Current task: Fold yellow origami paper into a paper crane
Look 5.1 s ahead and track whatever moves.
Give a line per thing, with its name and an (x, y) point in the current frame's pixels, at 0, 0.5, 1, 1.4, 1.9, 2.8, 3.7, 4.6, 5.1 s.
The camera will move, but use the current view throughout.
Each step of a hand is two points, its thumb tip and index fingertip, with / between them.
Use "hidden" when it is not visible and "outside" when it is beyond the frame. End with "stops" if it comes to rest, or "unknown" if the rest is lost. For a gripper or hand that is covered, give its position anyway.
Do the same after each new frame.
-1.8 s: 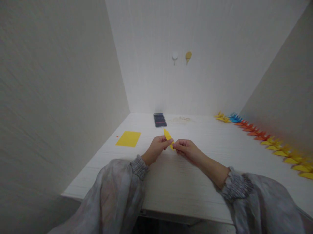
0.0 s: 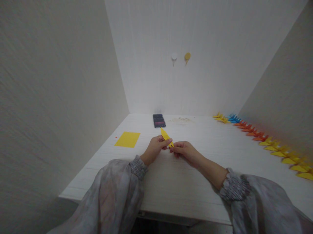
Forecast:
folded yellow origami crane: (167, 138) (167, 138) (169, 137) (167, 137) (167, 137) (168, 137) (170, 143) (171, 143) (172, 147)
left hand: (172, 140)/(170, 143) (173, 139)/(169, 143) (174, 143)/(171, 142) (174, 143)/(170, 141) (172, 140)/(170, 145) (173, 142)/(170, 145) (173, 142)/(167, 145) (174, 143)/(169, 144) (175, 146)/(171, 147)
right hand: (171, 149)/(172, 151) (171, 149)/(174, 150) (171, 148)/(174, 151) (170, 149)/(173, 150) (172, 149)/(174, 150) (170, 147)/(173, 150) (171, 146)/(173, 148) (174, 142)/(176, 141) (172, 142)/(175, 144)

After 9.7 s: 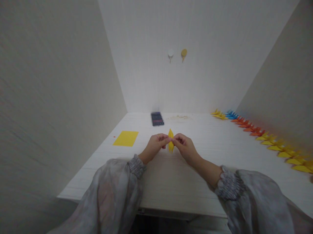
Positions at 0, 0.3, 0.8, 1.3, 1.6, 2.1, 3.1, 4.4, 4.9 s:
folded yellow origami crane: (171, 142) (171, 141) (171, 138) (172, 137) (171, 138) (172, 136) (170, 132) stops

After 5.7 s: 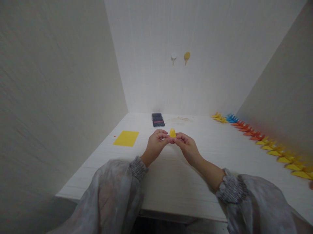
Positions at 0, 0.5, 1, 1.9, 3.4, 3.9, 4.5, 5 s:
folded yellow origami crane: (173, 134) (172, 134) (172, 133) (170, 134) (169, 141) (169, 140) (170, 143) (169, 143)
left hand: (173, 139)/(171, 139) (172, 139)/(170, 139) (171, 138)/(170, 139) (172, 138)/(171, 138) (168, 136)/(169, 141) (170, 138)/(170, 138) (166, 134)/(169, 137) (169, 136)/(168, 142)
right hand: (174, 139)/(174, 141) (175, 139)/(175, 140) (173, 138)/(174, 140) (173, 139)/(177, 135) (169, 145)/(170, 147) (169, 145)/(169, 148) (170, 147)/(172, 153) (168, 147)/(170, 153)

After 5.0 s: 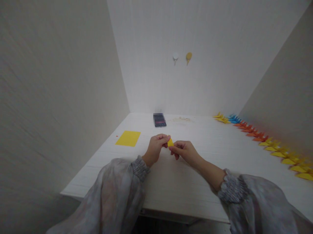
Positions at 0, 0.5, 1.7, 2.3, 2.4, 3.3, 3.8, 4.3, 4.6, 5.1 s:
folded yellow origami crane: (170, 143) (171, 143) (173, 136) stops
left hand: (171, 136)/(169, 142) (173, 137)/(170, 142) (172, 140)/(172, 140) (173, 139)/(172, 138) (173, 139)/(172, 137) (173, 140)/(171, 137) (174, 142)/(172, 139) (176, 143)/(174, 138) (174, 141)/(174, 136) (173, 140)/(173, 137)
right hand: (170, 147)/(171, 153) (169, 148)/(169, 153) (174, 142)/(173, 144) (175, 140)/(173, 141) (176, 141)/(174, 140) (176, 140)/(174, 140) stops

